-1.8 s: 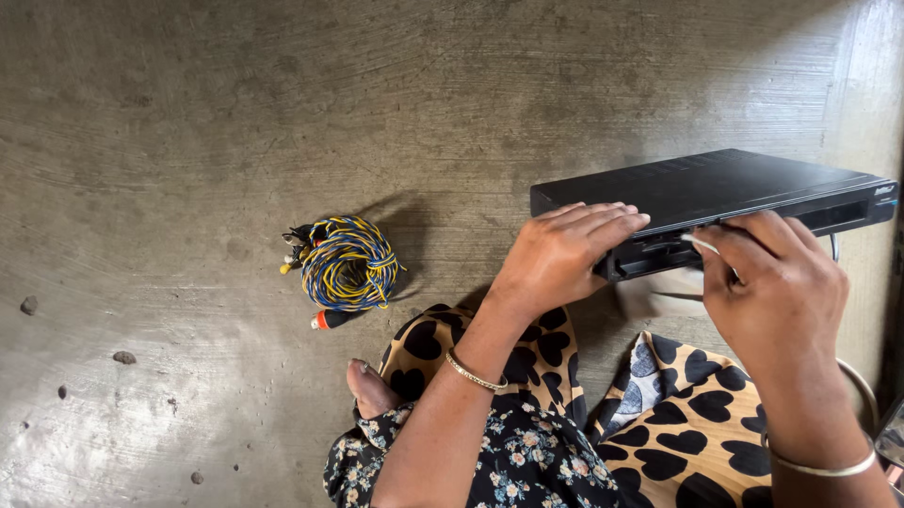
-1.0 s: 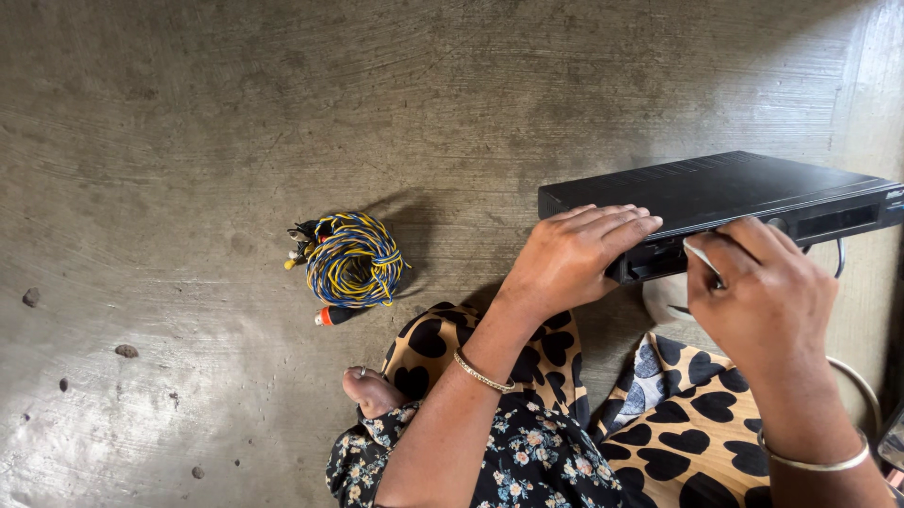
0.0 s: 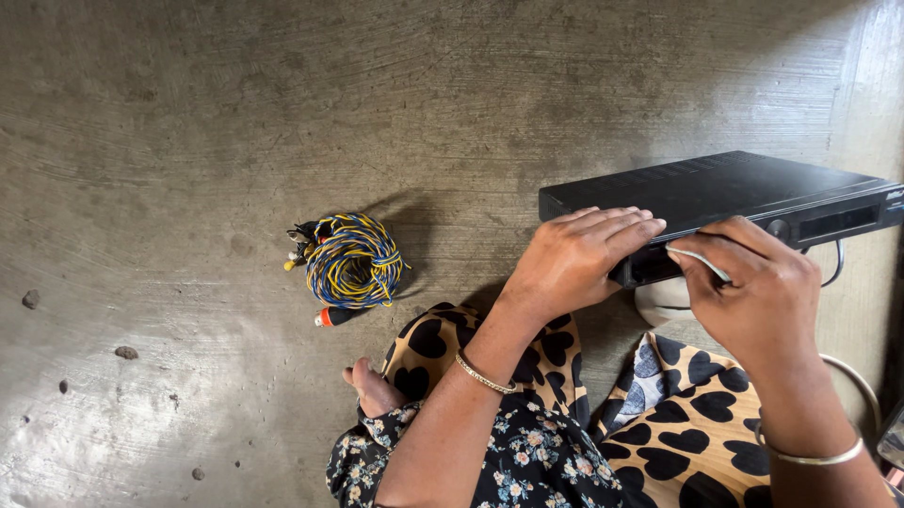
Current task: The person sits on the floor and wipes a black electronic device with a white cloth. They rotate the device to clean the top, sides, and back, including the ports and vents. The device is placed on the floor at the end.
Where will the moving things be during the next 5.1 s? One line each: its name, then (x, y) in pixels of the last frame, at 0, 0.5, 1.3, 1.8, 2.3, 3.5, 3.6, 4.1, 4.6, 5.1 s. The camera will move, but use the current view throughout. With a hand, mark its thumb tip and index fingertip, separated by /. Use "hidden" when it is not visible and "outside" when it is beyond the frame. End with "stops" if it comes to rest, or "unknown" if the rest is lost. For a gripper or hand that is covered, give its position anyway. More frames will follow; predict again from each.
white cloth: (670, 296) (666, 299) (664, 290) (679, 288) (662, 295) (636, 295) (638, 298) (638, 307) (650, 308) (635, 293)
left hand: (618, 270)/(659, 221) (614, 262)/(657, 223) (619, 262)/(656, 218) (609, 271)/(652, 217) (612, 264)/(652, 219) (614, 266)/(651, 223) (614, 267)/(649, 223) (608, 271)/(650, 237) (597, 257)/(649, 234) (592, 250)/(629, 220)
right hand: (685, 252)/(676, 243) (695, 249)/(677, 248) (679, 252)/(678, 248) (694, 241)/(690, 239) (672, 244)/(688, 244) (642, 261)/(640, 254) (657, 285)/(638, 275) (668, 306)/(631, 291) (671, 285)/(645, 280) (685, 287)/(654, 282)

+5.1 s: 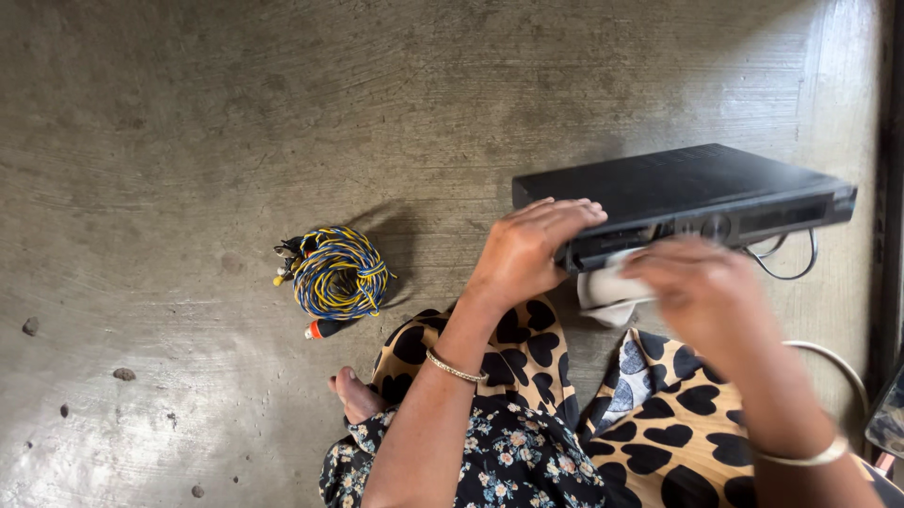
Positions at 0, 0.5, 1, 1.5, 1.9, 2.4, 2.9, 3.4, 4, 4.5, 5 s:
black set-top box: (681, 195) (690, 173) (659, 148) (661, 146) (646, 145) (650, 143) (654, 147) (652, 146) (640, 149) stops
white cloth: (613, 286) (662, 255) (636, 255) (601, 256) (600, 259) (582, 280) (581, 279) (579, 268) (601, 256) (598, 260) (594, 266)
left hand: (569, 247)/(601, 216) (586, 253)/(585, 192) (592, 236)/(558, 179) (613, 245)/(570, 175) (597, 234)/(559, 183) (605, 213)/(562, 180) (613, 228)/(557, 172) (582, 201)/(542, 179) (572, 188)/(538, 186) (571, 191)/(538, 189) (580, 194)/(546, 189)
right hand: (661, 278)/(631, 275) (705, 184)/(696, 177) (652, 209)/(650, 191) (628, 227)/(602, 231) (598, 225)/(615, 213) (601, 237)/(606, 235) (607, 241)/(616, 242) (597, 233)/(598, 227) (615, 224)/(618, 216) (604, 218)/(609, 212) (597, 219)/(604, 214)

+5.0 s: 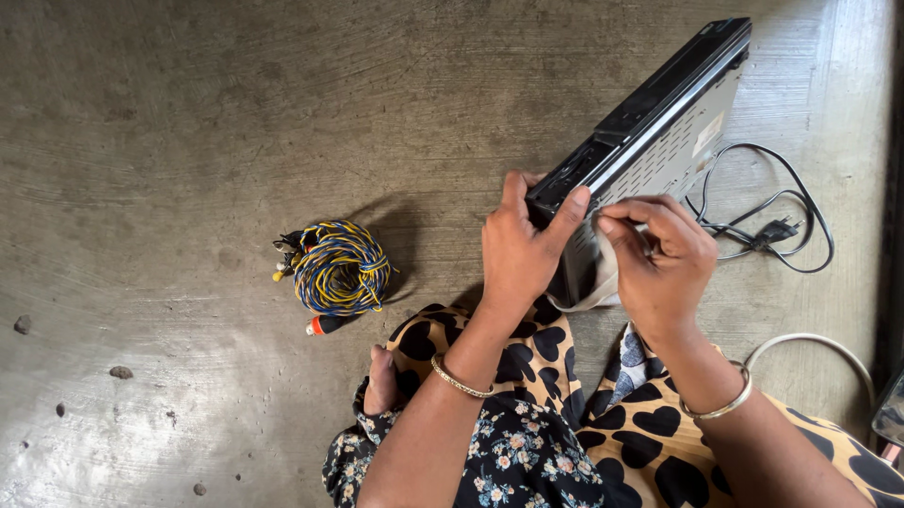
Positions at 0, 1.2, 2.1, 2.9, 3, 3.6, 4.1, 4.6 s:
black set-top box: (650, 141) (662, 143) (653, 175) (640, 219) (636, 221) stops
white cloth: (599, 265) (597, 274) (639, 276) (704, 244) (697, 246) (689, 253) stops
left hand: (586, 191)/(550, 185) (603, 204)/(559, 195) (599, 292)/(567, 222) (589, 288)/(572, 211) (584, 281)/(568, 204) (586, 285)/(564, 206) (592, 292)/(567, 210) (594, 292)/(571, 204)
right hand: (603, 216)/(610, 212) (613, 219)/(612, 227) (656, 186)/(652, 183) (787, 149)/(812, 128) (764, 161)/(783, 141) (733, 157)/(742, 152) (741, 157)/(747, 159) (761, 158)/(746, 154)

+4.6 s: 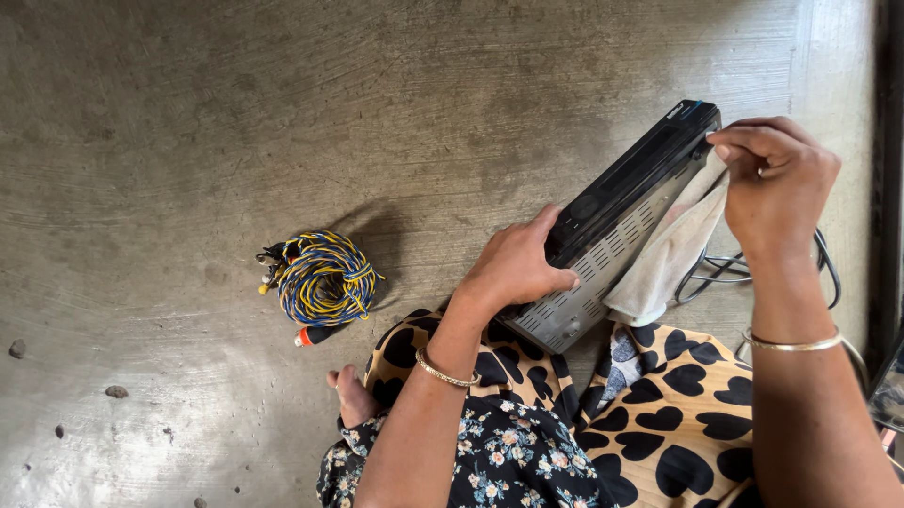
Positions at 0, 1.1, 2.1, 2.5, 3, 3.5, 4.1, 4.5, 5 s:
black set-top box: (610, 216) (618, 222) (622, 220) (629, 221) (612, 221) stops
white cloth: (667, 247) (675, 254) (635, 288) (676, 240) (656, 265) (662, 270) (647, 278) (607, 297) (629, 307)
left hand: (576, 286)/(549, 200) (575, 290)/(555, 208) (574, 288)/(561, 220) (572, 286)/(566, 218) (571, 283)/(547, 206) (570, 283)/(546, 206) (563, 274)/(544, 204) (557, 268)/(535, 202) (562, 264)/(531, 203)
right hand: (731, 145)/(716, 141) (743, 162)/(734, 154) (659, 198)/(645, 209) (733, 150)/(738, 147) (702, 184)/(700, 177) (696, 207)/(703, 198) (674, 225)/(681, 218) (618, 272)/(619, 267) (639, 273)/(644, 266)

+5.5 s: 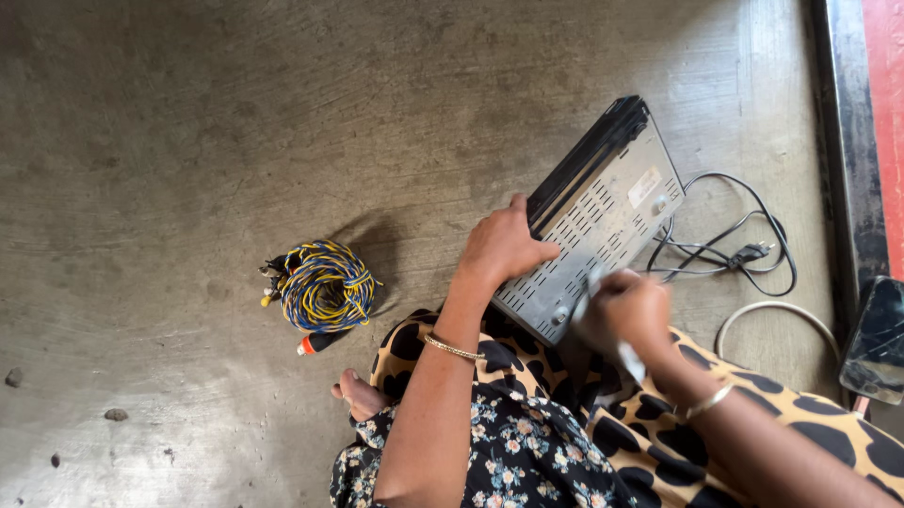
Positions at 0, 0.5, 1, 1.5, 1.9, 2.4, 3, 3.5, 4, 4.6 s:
black set-top box: (590, 219) (595, 214) (569, 187) (543, 165) (540, 165) (537, 164) (547, 167) (534, 181) (579, 200) (620, 171)
white cloth: (593, 317) (629, 304) (612, 290) (582, 261) (570, 261) (588, 265) (590, 274) (585, 223) (651, 190) (641, 190)
left hand: (548, 257)/(516, 199) (546, 254)/(512, 199) (542, 218)/(506, 213) (522, 198)/(478, 195) (521, 199)/(481, 198) (518, 199)/(474, 195) (538, 207)/(486, 195) (505, 183)/(507, 183) (490, 202)/(507, 139) (562, 239)/(546, 180)
right hand: (595, 301)/(599, 292) (567, 324)/(572, 312) (605, 248)/(612, 240) (547, 286)/(541, 281) (549, 288)/(538, 285) (566, 289)/(557, 285) (536, 293)/(546, 286) (574, 276)/(602, 248) (642, 234)/(658, 193) (602, 239)/(592, 221)

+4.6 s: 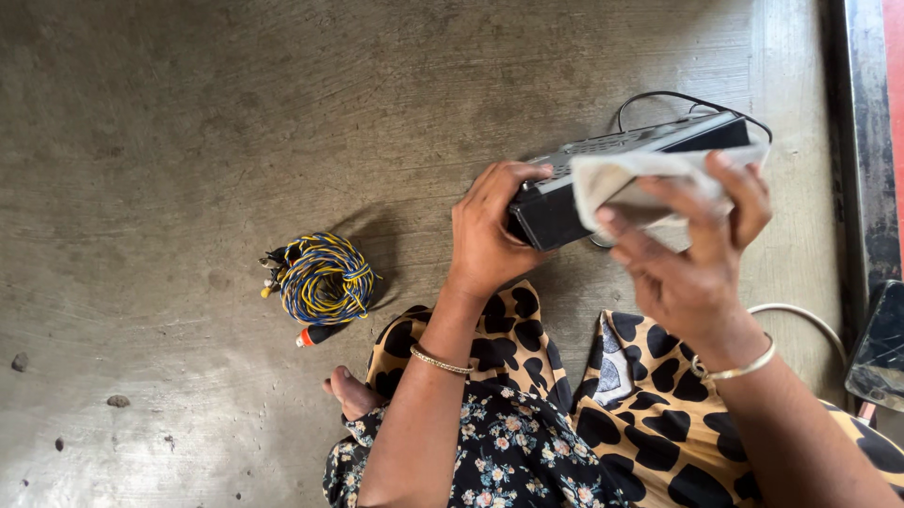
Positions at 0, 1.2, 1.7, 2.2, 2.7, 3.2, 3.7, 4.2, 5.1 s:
black set-top box: (621, 167) (636, 169) (636, 164) (633, 164) (627, 165) (629, 165) (631, 163) (608, 147) (605, 147)
white cloth: (643, 186) (613, 218) (612, 214) (607, 223) (598, 218) (601, 220) (601, 219) (586, 226) (699, 189)
left hand: (561, 235)/(546, 174) (565, 238)/(553, 180) (563, 232)/(550, 174) (561, 233)/(547, 175) (557, 233)/(546, 176) (560, 234)/(547, 179) (565, 235)/(549, 181) (562, 207)/(520, 163) (566, 205)/(519, 164)
right hand: (601, 236)/(592, 217) (584, 263)/(608, 203) (571, 262)/(609, 190) (568, 262)/(601, 197) (574, 247)/(602, 206) (583, 235)/(606, 193) (557, 251)/(599, 205) (626, 223)/(651, 175) (732, 181)/(740, 173)

